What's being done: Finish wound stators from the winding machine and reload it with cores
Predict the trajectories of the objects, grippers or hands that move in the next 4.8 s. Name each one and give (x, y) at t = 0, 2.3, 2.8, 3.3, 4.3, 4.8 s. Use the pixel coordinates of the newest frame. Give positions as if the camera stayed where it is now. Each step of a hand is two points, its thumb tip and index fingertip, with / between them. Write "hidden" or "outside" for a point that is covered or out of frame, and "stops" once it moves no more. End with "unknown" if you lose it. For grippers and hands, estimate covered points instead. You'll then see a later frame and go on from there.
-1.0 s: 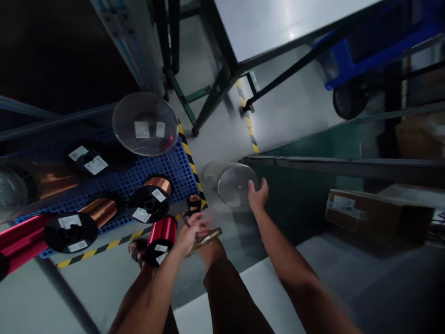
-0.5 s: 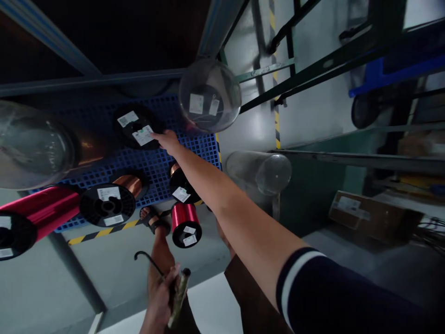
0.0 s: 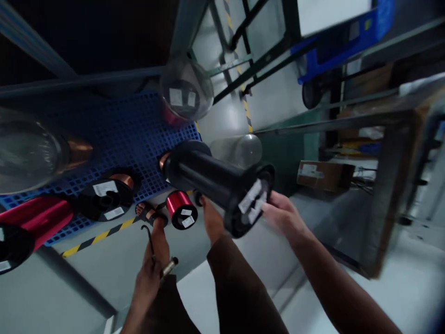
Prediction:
empty black spool: (217, 184) (238, 204) stops
red wire spool: (181, 210) (181, 210) (186, 212) (191, 215) (143, 158) (118, 128)
metal hook with T-handle: (161, 264) (203, 238) (209, 237) (216, 236) (154, 165) (120, 125)
left hand: (162, 255)/(160, 253) (195, 236)/(190, 231) unknown

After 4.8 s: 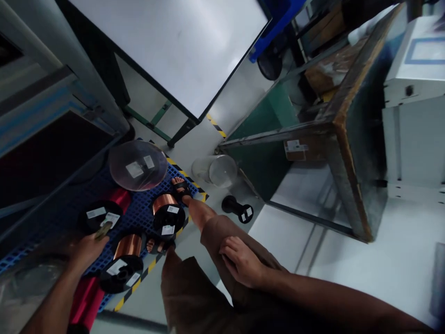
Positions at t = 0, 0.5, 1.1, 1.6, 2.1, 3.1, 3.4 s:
metal hook with T-handle: (103, 230) (125, 243) (124, 242) (200, 298) hidden (248, 223) hidden
left hand: (107, 234)/(102, 237) (130, 248)/(125, 247) (137, 244)/(130, 239) (208, 301)/(204, 292) (224, 283)/(215, 271) (197, 250)/(192, 245) (182, 248)/(177, 242)
right hand: (225, 257)/(220, 258) (218, 276)/(214, 279) (217, 301)/(213, 301) outside/(209, 299) unknown

